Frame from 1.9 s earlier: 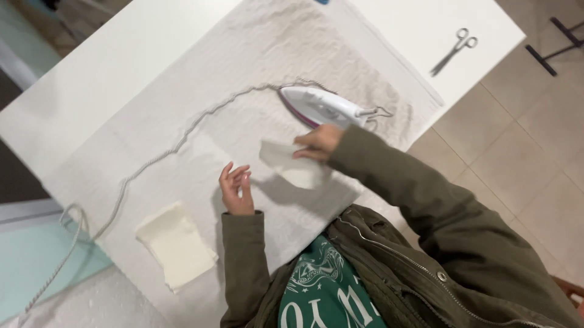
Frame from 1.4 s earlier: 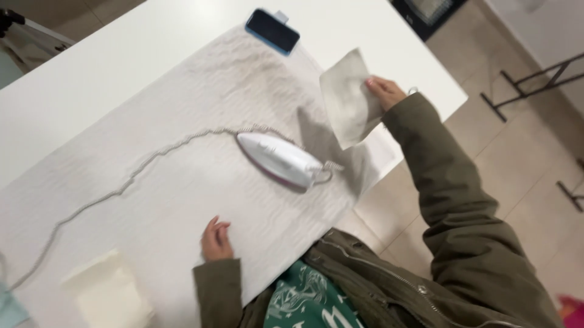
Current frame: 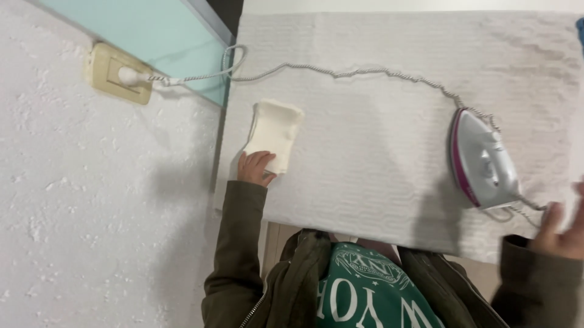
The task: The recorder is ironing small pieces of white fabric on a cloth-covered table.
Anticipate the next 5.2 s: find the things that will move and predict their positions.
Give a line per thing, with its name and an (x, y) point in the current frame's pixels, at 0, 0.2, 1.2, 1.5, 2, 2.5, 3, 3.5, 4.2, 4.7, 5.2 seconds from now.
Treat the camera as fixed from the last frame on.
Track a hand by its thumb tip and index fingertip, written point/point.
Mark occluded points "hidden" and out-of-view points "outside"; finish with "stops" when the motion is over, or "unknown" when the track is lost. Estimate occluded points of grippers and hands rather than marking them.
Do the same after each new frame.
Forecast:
white and magenta steam iron: (484, 159) (484, 159) (484, 159) (484, 159) (429, 164) (349, 155) (348, 152) (348, 155) (345, 152) (342, 148) (345, 137)
small white fabric piece: (275, 136) (277, 133) (359, 172) (368, 156) (368, 140) stops
left hand: (273, 176)/(273, 157) (274, 162)/(275, 159) (331, 153)/(333, 153) (335, 155)/(332, 146) (343, 167)/(342, 146) (331, 169)/(329, 151) (331, 168)/(330, 150) (331, 166)/(330, 150) (332, 166)/(330, 149) (331, 168)/(329, 148) (329, 163)/(328, 145)
right hand: (558, 205)/(563, 199) (422, 187)/(424, 172) (388, 182)/(392, 172) (429, 148)/(438, 134) (435, 171)/(447, 174) (353, 162)/(371, 166) (357, 158)/(374, 165) (356, 162)/(375, 166) (356, 154)/(377, 157) (355, 148)/(372, 157) (359, 137)/(379, 145)

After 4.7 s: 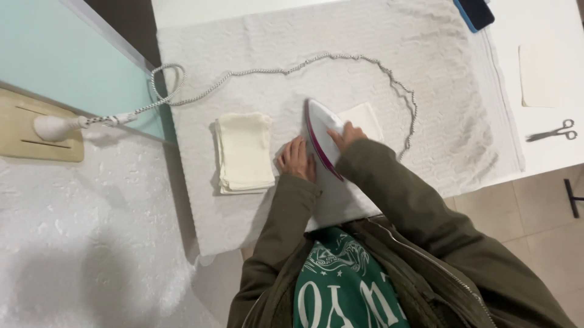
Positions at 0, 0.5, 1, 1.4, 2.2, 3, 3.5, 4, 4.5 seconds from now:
white and magenta steam iron: (326, 136) (325, 124) (335, 130) (332, 121) (345, 123) (354, 125) (360, 121) (366, 115) (370, 112)
left hand: (311, 158)/(304, 139) (309, 154)/(303, 136) (309, 154)/(303, 138) (314, 145)/(308, 121) (319, 145)/(311, 124) (335, 137)/(327, 115) stops
right hand: (328, 131)/(344, 135) (327, 119)/(346, 121) (337, 126)/(355, 129) (333, 118)/(352, 123) (347, 118)/(366, 120) (356, 120)/(373, 124) (361, 116)/(376, 122) (368, 110)/(385, 116) (372, 105)/(388, 112)

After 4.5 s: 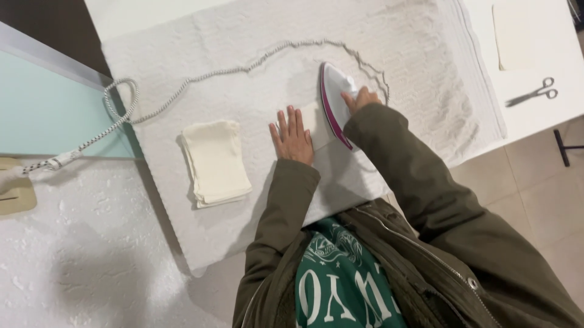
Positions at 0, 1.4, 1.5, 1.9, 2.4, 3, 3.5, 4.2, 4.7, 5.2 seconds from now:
white and magenta steam iron: (339, 102) (315, 131) (322, 125) (338, 116) (360, 109) (391, 96) (391, 96) (351, 124) (300, 154) (296, 143)
small white fabric piece: (314, 124) (314, 124) (314, 124) (314, 124) (314, 124) (333, 127) (333, 123) (319, 149) stops
left hand: (308, 131)/(297, 109) (281, 148)/(277, 126) (281, 147)/(277, 126) (281, 145)/(276, 124) (280, 142)/(276, 123) (288, 132)/(281, 126) (288, 157)/(294, 150) (278, 164)/(272, 148) (277, 164)/(266, 145) (277, 164)/(265, 145)
right hand: (341, 94)/(360, 98) (317, 131)/(332, 131) (325, 126)/(339, 127) (339, 112)/(355, 115) (363, 101)/(381, 104) (326, 118)/(310, 102) (360, 120)/(353, 121) (357, 131)/(371, 127) (301, 154)/(318, 149) (298, 148)/(315, 146)

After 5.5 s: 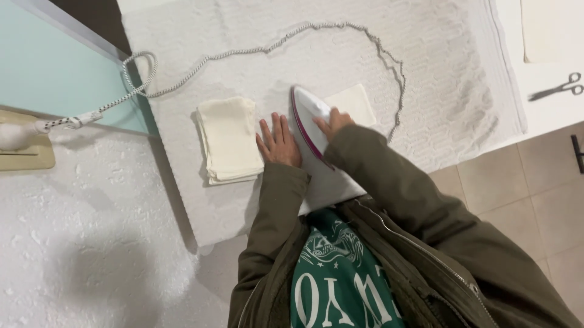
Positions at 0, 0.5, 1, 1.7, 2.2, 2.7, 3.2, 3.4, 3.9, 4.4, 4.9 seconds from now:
white and magenta steam iron: (313, 120) (315, 124) (314, 115) (320, 115) (328, 113) (340, 111) (346, 104) (349, 105) (361, 107) (368, 103) (370, 100)
left hand: (290, 136)/(281, 115) (290, 136)/(280, 114) (291, 135)/(280, 113) (300, 132)/(291, 111) (306, 132)/(299, 110) stops
right hand: (314, 123)/(331, 123) (315, 121)/(332, 122) (317, 117)/(336, 118) (322, 112)/(339, 116) (330, 107)/(348, 108) (340, 102)/(358, 103) (348, 97)/(364, 106) (352, 97)/(369, 104) (363, 98)/(380, 104) (372, 91)/(387, 97) (374, 92)/(392, 98)

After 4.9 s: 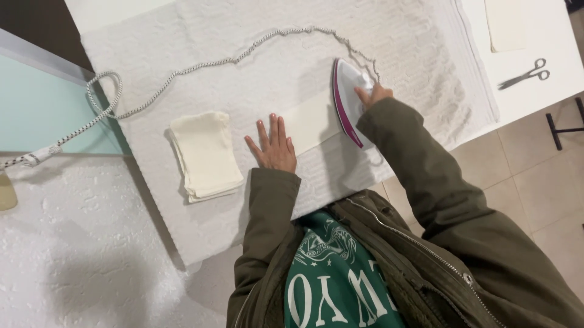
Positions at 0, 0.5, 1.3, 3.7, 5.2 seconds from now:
white and magenta steam iron: (351, 98) (357, 92) (388, 83) stops
small white fabric piece: (506, 24) (506, 24) (506, 24) outside (241, 9)
small white fabric piece: (308, 123) (308, 123) (313, 130) outside hidden
left hand: (289, 139)/(279, 118) (288, 139)/(279, 117) (292, 134)/(285, 128) outside outside
right hand: (355, 90)/(373, 95) (359, 81)/(377, 84) (327, 114)/(322, 90) outside outside

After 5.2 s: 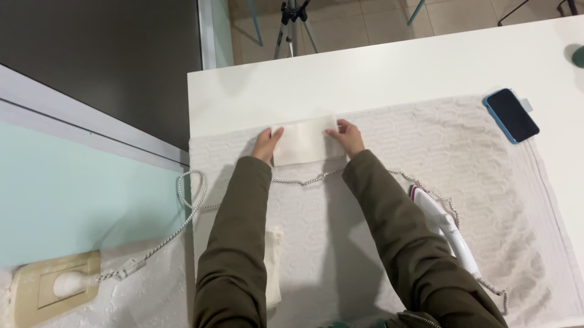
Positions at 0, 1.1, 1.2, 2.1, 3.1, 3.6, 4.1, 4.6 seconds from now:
small white fabric piece: (306, 141) (301, 142) (301, 141) (296, 146) (292, 149) stops
left hand: (280, 126)/(283, 123) (280, 139)/(271, 136) (281, 140)/(271, 138) (280, 156)/(280, 142) (277, 162)/(279, 139) (277, 162)/(277, 141) (277, 165)/(276, 142) (242, 223)/(243, 203)
right hand: (328, 129)/(330, 120) (323, 126)/(333, 121) (322, 126)/(332, 117) (313, 127)/(312, 123) (301, 156)/(302, 131) (314, 131)/(320, 108) (329, 138)/(342, 116) (283, 208)/(282, 196)

